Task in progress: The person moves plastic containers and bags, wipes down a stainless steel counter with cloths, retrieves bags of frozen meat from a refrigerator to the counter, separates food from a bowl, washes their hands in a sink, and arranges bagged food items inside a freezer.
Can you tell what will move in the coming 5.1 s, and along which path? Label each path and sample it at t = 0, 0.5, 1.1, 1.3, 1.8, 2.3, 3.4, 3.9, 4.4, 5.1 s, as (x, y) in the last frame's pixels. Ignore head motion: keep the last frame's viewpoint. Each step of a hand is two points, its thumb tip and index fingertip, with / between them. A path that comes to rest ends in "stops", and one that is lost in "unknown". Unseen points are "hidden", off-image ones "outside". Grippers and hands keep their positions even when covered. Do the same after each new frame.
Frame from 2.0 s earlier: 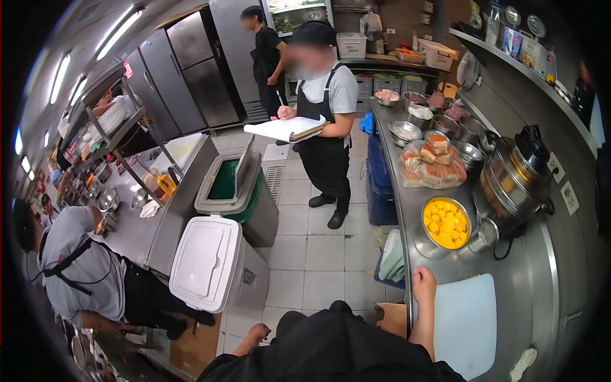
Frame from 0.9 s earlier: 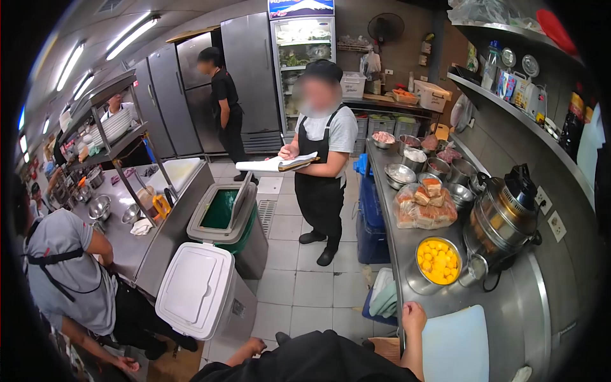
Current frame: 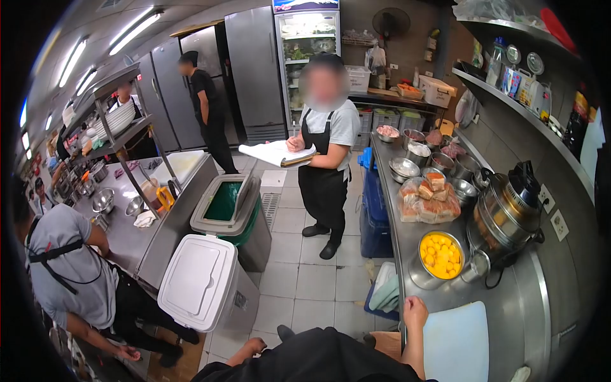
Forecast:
left hand: (266, 346)/(264, 346) (269, 344)/(266, 344) (270, 343)/(267, 343) (271, 343)/(267, 343) (263, 348)/(266, 344) (273, 279)/(272, 280) (283, 231)/(281, 233) (296, 199)/(295, 202) (325, 135)/(324, 138) (323, 129)/(321, 132)
right hand: (408, 302)/(409, 301) (408, 301)/(409, 300) (410, 300)/(409, 300) (409, 300)/(409, 300) (389, 275)/(389, 275) (377, 232)/(378, 229) (377, 165)/(377, 164) (367, 143)/(366, 143) (360, 118)/(360, 119) (381, 97)/(381, 97)

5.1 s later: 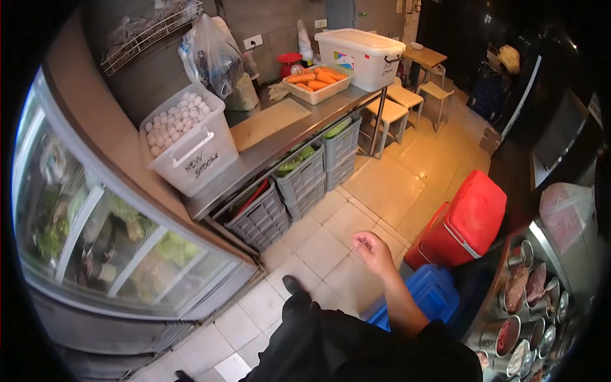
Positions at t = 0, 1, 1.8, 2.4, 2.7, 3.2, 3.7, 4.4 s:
white plastic lid: (360, 40) (357, 40) (347, 24) (320, 2) (234, 36) (201, 104) (176, 119) (175, 121)
left hand: (265, 365)/(266, 367) (287, 248)/(287, 252) (300, 225)/(299, 228) (284, 222)/(284, 228) (257, 157)/(257, 160) (175, 166)/(169, 164) (158, 173)/(156, 172) (165, 137)/(160, 139)
right hand: (356, 242)/(355, 237) (371, 52)/(370, 43) (374, 22)/(370, 18) outside outside (225, 71)/(199, 74) (155, 171)/(149, 165) (187, 113)/(186, 107)

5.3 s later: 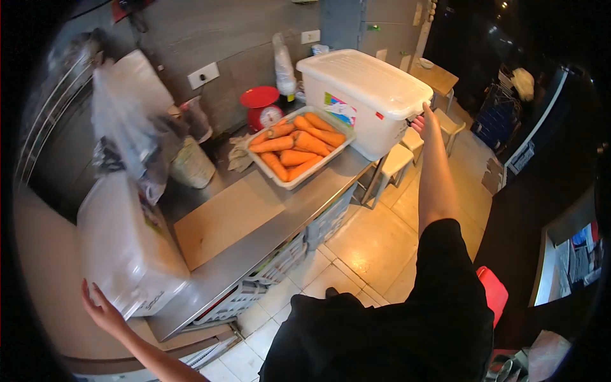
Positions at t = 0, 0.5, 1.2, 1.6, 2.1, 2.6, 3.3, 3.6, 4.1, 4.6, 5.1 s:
white lidded storage box with blue handle: (363, 100) (385, 111) (439, 167) (316, 216) (98, 378) (101, 348) (71, 242) (62, 324) hidden hidden hidden
left hand: (95, 284)/(87, 279) (307, 171)/(304, 164) (378, 128)/(390, 135) (187, 300)/(199, 232) unknown
right hand: (420, 103)/(421, 109) (447, 117)/(445, 119) (509, 213)/(495, 208) (458, 206)/(431, 196) (32, 153)/(38, 167) (31, 161)/(31, 162) (92, 193)/(91, 177) outside (217, 381)/(219, 379) outside outside

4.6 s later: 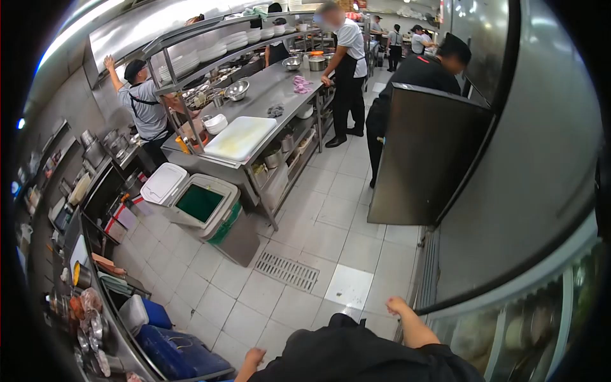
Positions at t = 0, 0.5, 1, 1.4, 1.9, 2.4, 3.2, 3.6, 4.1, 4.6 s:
pink cloth: (302, 85) (302, 85) (302, 85) (302, 85) (302, 80) (303, 74) (302, 76) (286, 73) (276, 77) (304, 77)
left hand: (267, 351)/(264, 355) (280, 260)/(276, 266) (305, 123)/(305, 123) (306, 97)/(305, 97) (308, 83)/(306, 82) (305, 72)/(301, 70) (289, 86)/(283, 88) (291, 88)/(284, 88) (291, 88)/(285, 88) (278, 101)/(274, 102)
right hand: (385, 304)/(386, 306) (370, 248)/(371, 252) (360, 203)/(360, 205) (346, 141)/(347, 143) (360, 144)/(359, 145) (362, 107)/(362, 109) (301, 78)/(298, 73) (280, 73)/(280, 69) (279, 79)/(274, 78) (309, 81)/(302, 77)

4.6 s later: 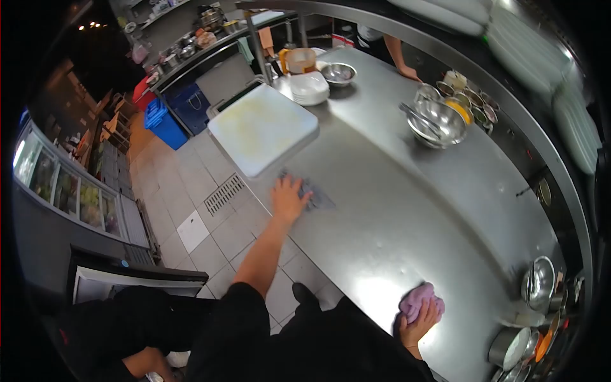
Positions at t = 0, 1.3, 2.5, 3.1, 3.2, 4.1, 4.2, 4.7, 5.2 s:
pink cloth: (420, 303) (443, 318) (454, 243) stops
gray cloth: (304, 193) (300, 194) (305, 159) stops
green cloth: hidden hidden hidden (317, 42) (333, 59) (322, 172) (293, 167) (213, 138) (182, 140)
left hand: (308, 194)/(300, 180) (306, 204)/(301, 187) (347, 188)/(358, 170) (323, 67)/(353, 70) (329, 59)/(358, 63) (315, 175)/(335, 158) (295, 152)/(313, 140) (222, 116)/(254, 110) (181, 175)/(199, 169)
right hand: (407, 315)/(426, 300) (435, 324)/(454, 318) unknown

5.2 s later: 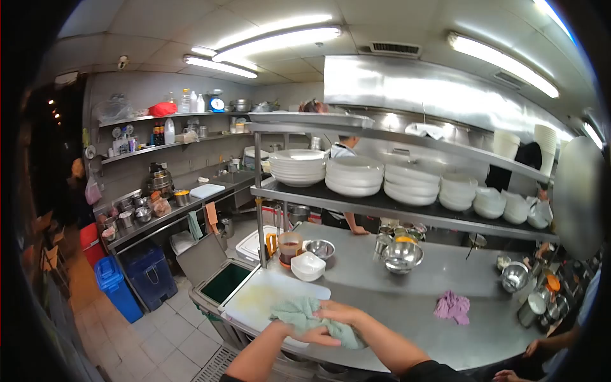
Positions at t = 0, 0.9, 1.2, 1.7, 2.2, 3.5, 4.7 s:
left hand: (336, 342)/(336, 336) outside outside outside unknown
right hand: (312, 315)/(305, 306) (435, 135)/(440, 126) (400, 183)/(403, 174) (182, 329)/(180, 331) (191, 357)/(194, 358) (111, 332)/(113, 334) (100, 348)/(102, 349)

